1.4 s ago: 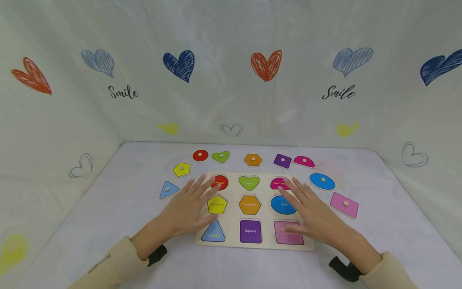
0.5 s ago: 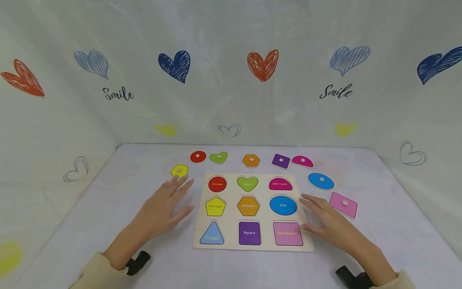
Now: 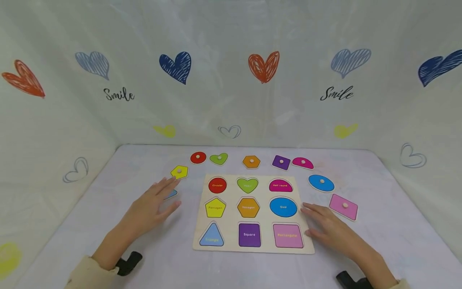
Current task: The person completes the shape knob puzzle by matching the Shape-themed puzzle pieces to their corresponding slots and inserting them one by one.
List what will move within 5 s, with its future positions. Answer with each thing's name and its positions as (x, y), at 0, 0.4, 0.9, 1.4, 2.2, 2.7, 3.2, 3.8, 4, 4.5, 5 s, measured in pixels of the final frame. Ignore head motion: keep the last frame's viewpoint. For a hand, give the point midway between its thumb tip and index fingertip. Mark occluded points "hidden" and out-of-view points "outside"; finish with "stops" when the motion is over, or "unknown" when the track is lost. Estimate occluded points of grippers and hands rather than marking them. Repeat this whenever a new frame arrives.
light blue triangle puzzle piece: (167, 193) (167, 193) (167, 193) (166, 193) (166, 193) (168, 191) (175, 196) (194, 209) (200, 215) (209, 227) (211, 232)
left hand: (175, 195) (164, 194) (159, 193) (160, 194) (160, 195) (161, 193) (170, 198) (189, 213) (195, 218) (204, 231) (207, 236)

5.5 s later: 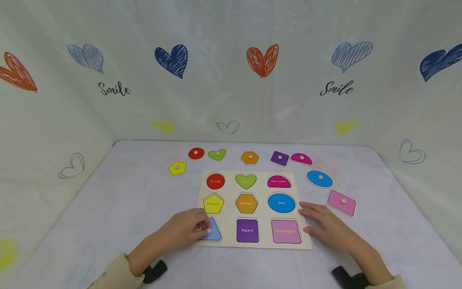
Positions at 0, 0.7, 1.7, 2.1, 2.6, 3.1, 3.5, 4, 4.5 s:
left hand: (206, 235) (206, 238) (205, 226) (193, 195) (174, 169) (172, 164) (173, 167) stops

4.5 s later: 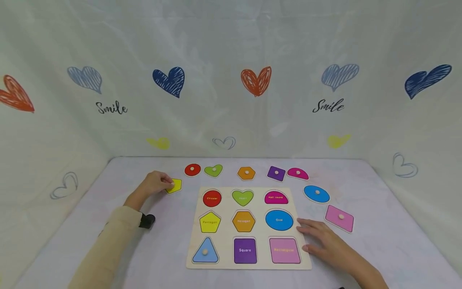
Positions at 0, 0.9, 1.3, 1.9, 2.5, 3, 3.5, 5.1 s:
yellow pentagon puzzle piece: (174, 185) (178, 189) (183, 194) (197, 203) (205, 213) (206, 216) (208, 219) (210, 220)
left hand: (168, 187) (173, 190) (178, 195) (193, 205) (200, 215) (202, 219) (204, 221) (206, 224)

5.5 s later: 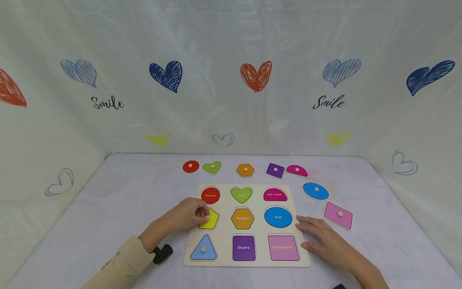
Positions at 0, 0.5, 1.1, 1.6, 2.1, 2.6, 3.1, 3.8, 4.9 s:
left hand: (205, 222) (205, 222) (205, 218) (199, 202) (193, 182) (190, 168) (187, 164) (187, 167) (186, 167)

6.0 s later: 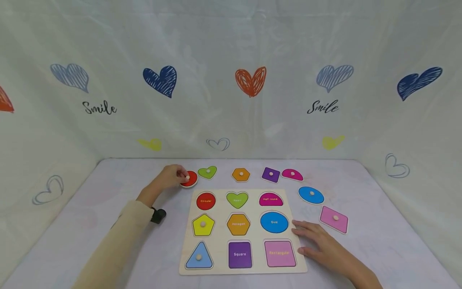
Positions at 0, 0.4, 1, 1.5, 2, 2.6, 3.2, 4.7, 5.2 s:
red circle puzzle piece: (188, 179) (192, 183) (202, 191) (205, 196) (205, 199) stops
left hand: (184, 180) (187, 185) (197, 193) (201, 198) (201, 200) (202, 203) (202, 202) (204, 170) (206, 173)

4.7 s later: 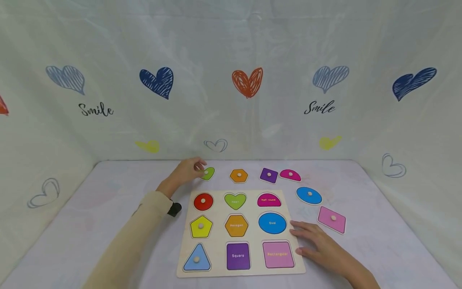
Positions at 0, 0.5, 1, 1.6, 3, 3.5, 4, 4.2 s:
green heart puzzle piece: (206, 173) (206, 173) (206, 173) (206, 173) (219, 179) (227, 185) (234, 194) (235, 196)
left hand: (202, 171) (204, 174) (203, 175) (203, 174) (216, 180) (224, 187) (232, 195) (233, 197)

